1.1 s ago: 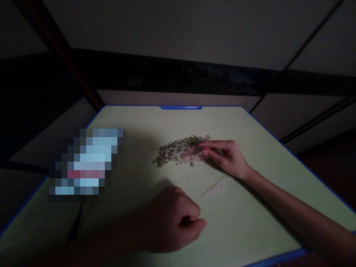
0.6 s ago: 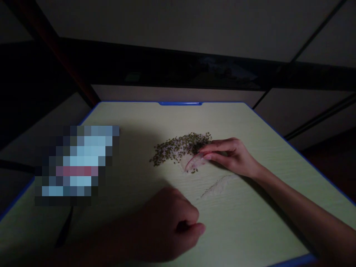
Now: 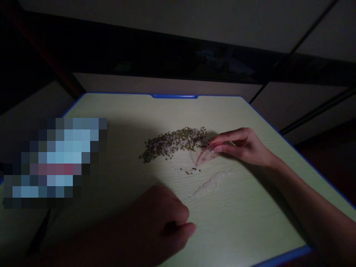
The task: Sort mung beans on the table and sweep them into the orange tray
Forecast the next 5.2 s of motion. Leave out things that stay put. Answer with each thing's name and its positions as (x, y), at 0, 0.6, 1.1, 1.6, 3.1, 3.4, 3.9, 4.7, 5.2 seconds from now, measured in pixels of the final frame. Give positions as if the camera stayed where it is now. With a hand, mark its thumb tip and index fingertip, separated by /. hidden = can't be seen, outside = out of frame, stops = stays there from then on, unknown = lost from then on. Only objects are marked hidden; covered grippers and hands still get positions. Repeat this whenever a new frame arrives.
clear pink plastic protractor: (207, 155) (210, 159) (210, 161) (206, 156) (202, 159) (204, 163) (204, 161) (196, 157) (201, 157)
left hand: (182, 225)/(165, 238) (188, 218)/(165, 239) (189, 220)/(165, 240) (187, 224)/(164, 238) (184, 225)/(164, 237) stops
right hand: (214, 150)/(207, 147) (216, 153)/(210, 149) (216, 155)/(208, 151) (213, 151)/(206, 147) (209, 155)/(201, 150) (211, 157)/(204, 153) (210, 157)/(202, 151) (203, 154)/(195, 146) (210, 153)/(203, 147)

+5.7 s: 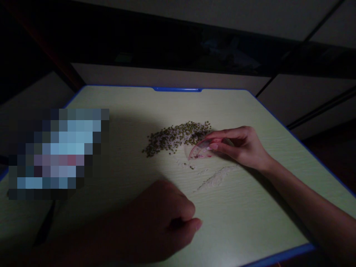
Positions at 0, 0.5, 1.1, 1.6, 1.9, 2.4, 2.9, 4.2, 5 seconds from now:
clear pink plastic protractor: (201, 151) (204, 158) (205, 164) (204, 159) (207, 154) (205, 157) (203, 158) (201, 157) (198, 152)
right hand: (209, 147)/(201, 139) (212, 152)/(203, 147) (212, 159)/(204, 155) (212, 154)/(203, 148) (215, 150)/(207, 143) (213, 153)/(204, 147) (211, 154)/(201, 148) (211, 153)/(202, 147) (208, 148)/(201, 141)

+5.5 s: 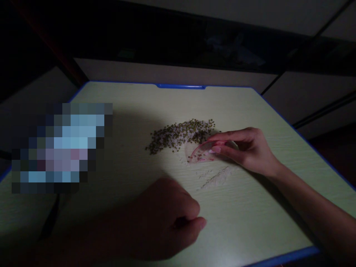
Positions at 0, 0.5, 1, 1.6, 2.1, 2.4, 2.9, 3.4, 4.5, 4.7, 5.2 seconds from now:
clear pink plastic protractor: (202, 153) (199, 150) (200, 142) (200, 140) (202, 138) stops
right hand: (212, 148)/(203, 140) (207, 147)/(200, 141) (209, 140)/(204, 135) (208, 142)/(203, 135) (214, 139)/(208, 132) (214, 138)/(209, 132) (212, 141)/(205, 133) stops

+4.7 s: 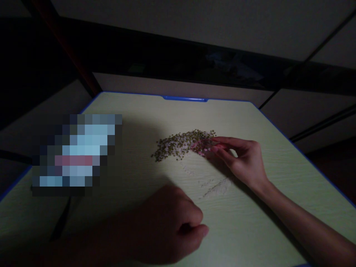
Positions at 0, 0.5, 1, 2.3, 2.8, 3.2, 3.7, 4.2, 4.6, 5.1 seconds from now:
left hand: (196, 228)/(177, 238) (197, 230)/(177, 236) (197, 230)/(177, 238) (195, 226)/(176, 235) (196, 224)/(176, 235) (186, 178)/(159, 195) (134, 126)/(128, 145) (135, 126)/(134, 146) stops

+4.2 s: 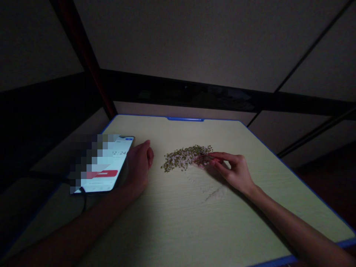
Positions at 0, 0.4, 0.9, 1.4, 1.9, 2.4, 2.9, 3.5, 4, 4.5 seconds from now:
clear pink plastic protractor: (202, 160) (202, 161) (200, 161) (199, 159) (198, 159) (197, 162) (196, 165) (196, 166) (196, 165) (198, 162)
right hand: (212, 161)/(206, 157) (212, 161)/(205, 156) (210, 162)/(203, 157) (208, 161)/(202, 156) (207, 160)/(201, 155) (207, 161)/(199, 156) (205, 163)/(198, 158) (205, 165)/(198, 160) (205, 165)/(198, 160) (208, 163)/(202, 158)

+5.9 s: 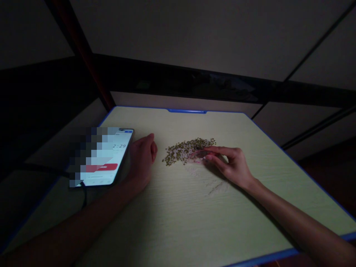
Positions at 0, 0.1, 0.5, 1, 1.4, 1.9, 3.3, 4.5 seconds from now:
clear pink plastic protractor: (197, 156) (198, 155) (198, 157) (196, 160) (196, 157) (195, 159) (200, 189) (237, 155)
left hand: (154, 137)/(154, 153) (154, 137)/(154, 153) (155, 136)/(154, 153) (154, 136)/(154, 154) (155, 136)/(154, 153) (155, 137)/(154, 154) (155, 137)/(154, 155) (171, 144)/(170, 156)
right hand: (207, 156)/(200, 151) (208, 155)/(200, 150) (207, 157)/(199, 152) (206, 159)/(198, 154) (207, 157)/(200, 152) (204, 158)/(197, 153) (213, 185)/(200, 193) (242, 157)/(237, 149)

